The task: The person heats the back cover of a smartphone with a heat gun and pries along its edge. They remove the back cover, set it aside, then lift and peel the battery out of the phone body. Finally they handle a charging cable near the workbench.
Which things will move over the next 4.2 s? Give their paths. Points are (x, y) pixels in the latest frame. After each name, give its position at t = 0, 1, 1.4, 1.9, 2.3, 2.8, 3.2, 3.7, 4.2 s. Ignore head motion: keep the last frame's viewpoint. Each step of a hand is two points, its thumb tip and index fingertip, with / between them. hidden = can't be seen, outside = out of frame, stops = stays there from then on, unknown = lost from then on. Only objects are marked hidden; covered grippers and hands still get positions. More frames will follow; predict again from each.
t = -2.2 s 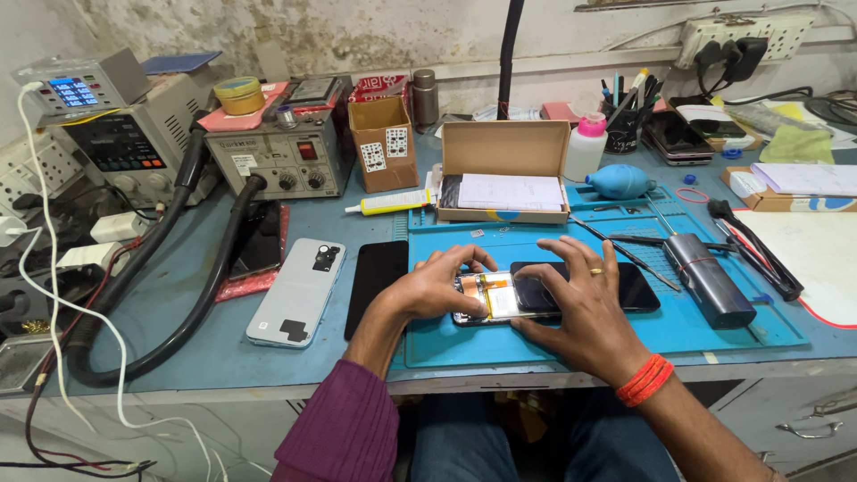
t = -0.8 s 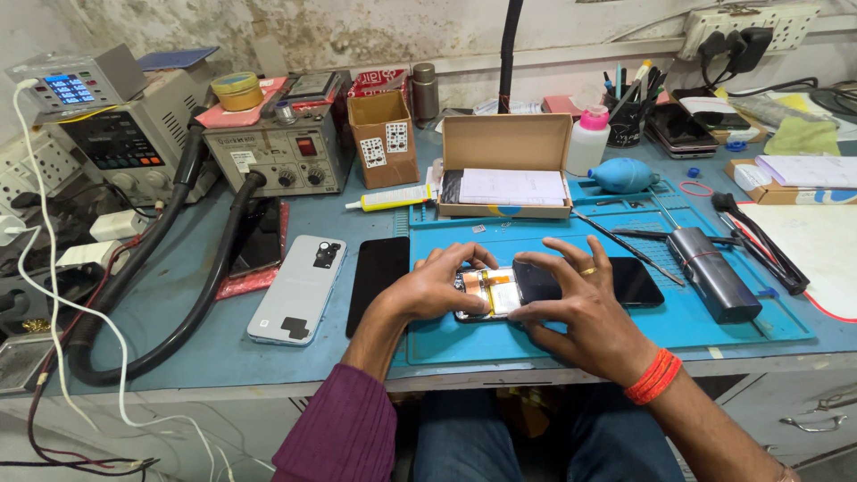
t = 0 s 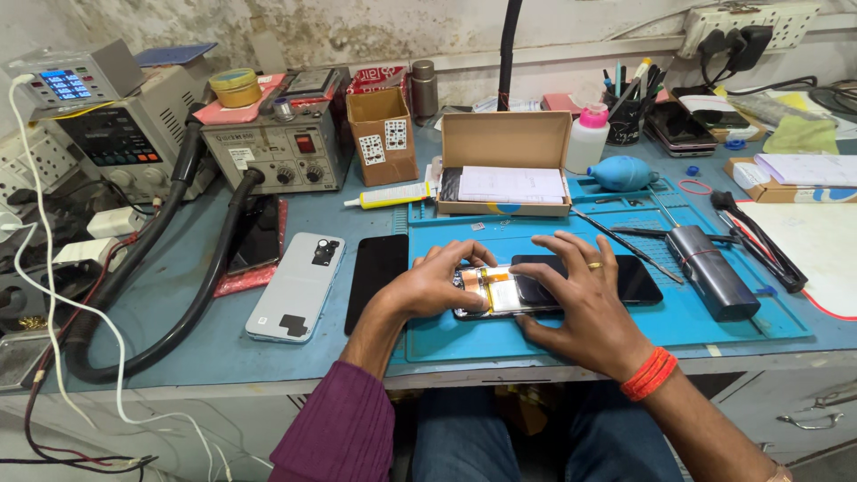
opened phone body with exposed battery: (506, 292) (508, 291) (528, 286) (529, 292) (527, 291) (521, 294) stops
black phone display panel with flex cable: (587, 281) (589, 281) (607, 276) (611, 284) (610, 281) (602, 288) stops
left hand: (481, 310)/(489, 265) (483, 311)/(491, 266) (499, 304)/(506, 263) (502, 312)/(508, 270) (501, 312)/(507, 270) (497, 313)/(504, 272) stops
right hand: (521, 322)/(515, 272) (522, 320)/(520, 266) (540, 315)/(543, 258) (542, 324)/(544, 265) (542, 324)/(544, 266) (537, 327)/(537, 271) stops

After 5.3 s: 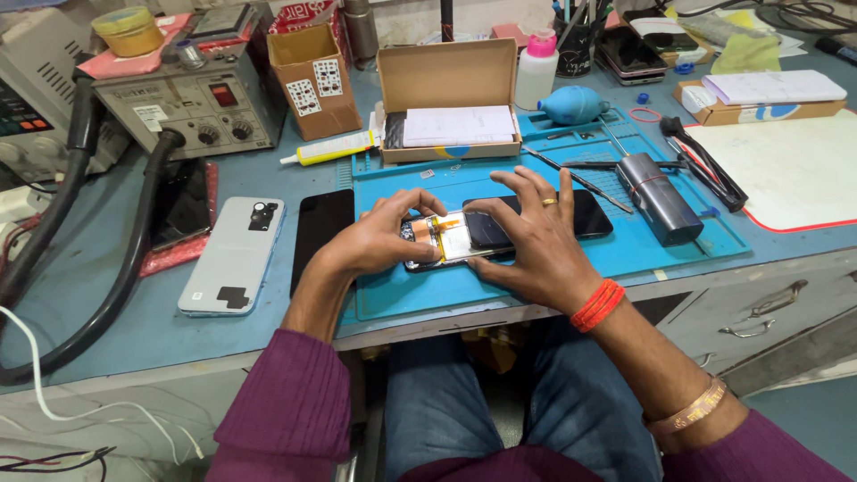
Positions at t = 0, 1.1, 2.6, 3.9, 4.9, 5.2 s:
black phone display panel with flex cable: (537, 221) (546, 206) (535, 203) (522, 211) stops
left hand: (434, 260)/(440, 217) (440, 247)/(446, 204) (432, 248)/(438, 206) (422, 224)/(425, 198) (451, 259)/(435, 182) (448, 261)/(441, 190)
right hand: (473, 269)/(470, 211) (480, 255)/(478, 195) (551, 226)/(594, 144) (535, 235)/(542, 184) stops

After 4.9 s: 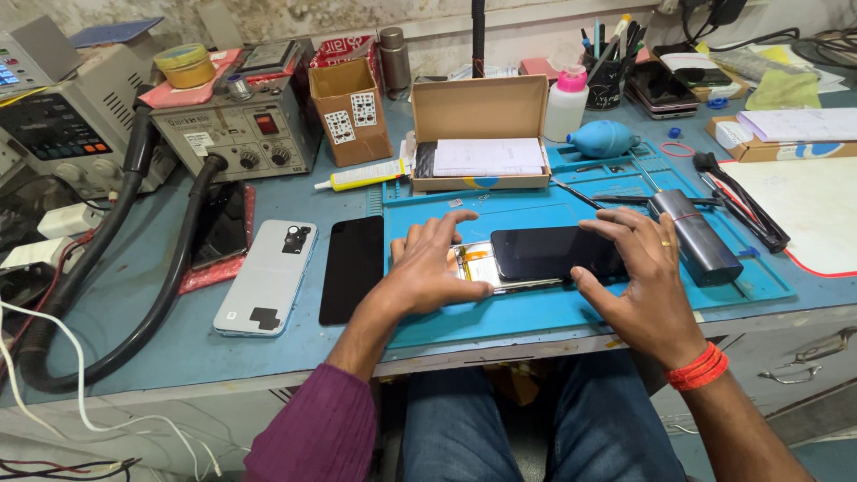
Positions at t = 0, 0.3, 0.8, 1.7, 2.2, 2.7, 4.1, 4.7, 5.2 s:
opened phone body with exposed battery: (487, 270) (487, 269) (491, 270) (464, 274) (375, 298) (358, 308) (326, 307) (314, 309) (314, 309)
black phone display panel with flex cable: (562, 254) (560, 255) (553, 256) (520, 257) (408, 264) (374, 264) (352, 259) stops
left hand: (486, 298)/(471, 219) (484, 300)/(477, 228) (470, 315)/(466, 236) (415, 316)/(408, 238) (277, 357)/(266, 271) (236, 374)/(223, 284) (204, 367)/(195, 263) (90, 382)/(20, 340) outside
right hand: (576, 275)/(584, 228) (572, 277)/(582, 229) (561, 303)/(567, 226) (523, 301)/(486, 231) (395, 311)/(358, 241) (353, 306)/(312, 241) (327, 299)/(290, 241) (324, 296)/(292, 222) (317, 411)/(301, 389)

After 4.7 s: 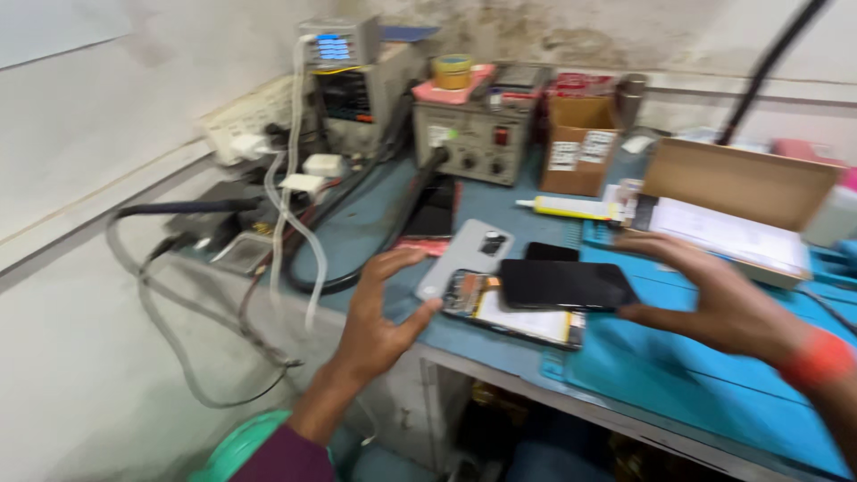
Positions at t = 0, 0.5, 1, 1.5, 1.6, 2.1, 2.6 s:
long white wall-charger cable: (319, 278) (319, 278) (319, 278) (318, 322) (327, 322) (332, 320) (308, 325)
white USB hub charging cable: (291, 167) (291, 167) (291, 167) (281, 233) (281, 235) (281, 268) (281, 260)
left hand: (432, 310)/(414, 262) (288, 368)/(262, 343) (248, 367)/(226, 350) (340, 377)/(329, 352) (367, 375)/(361, 358) (406, 361)/(409, 357) (366, 362)/(382, 364)
right hand: (626, 322)/(613, 244) (528, 411)/(507, 382) (436, 453)/(419, 435) outside/(420, 450) outside/(423, 434) (435, 440)/(428, 411) (477, 449)/(459, 444)

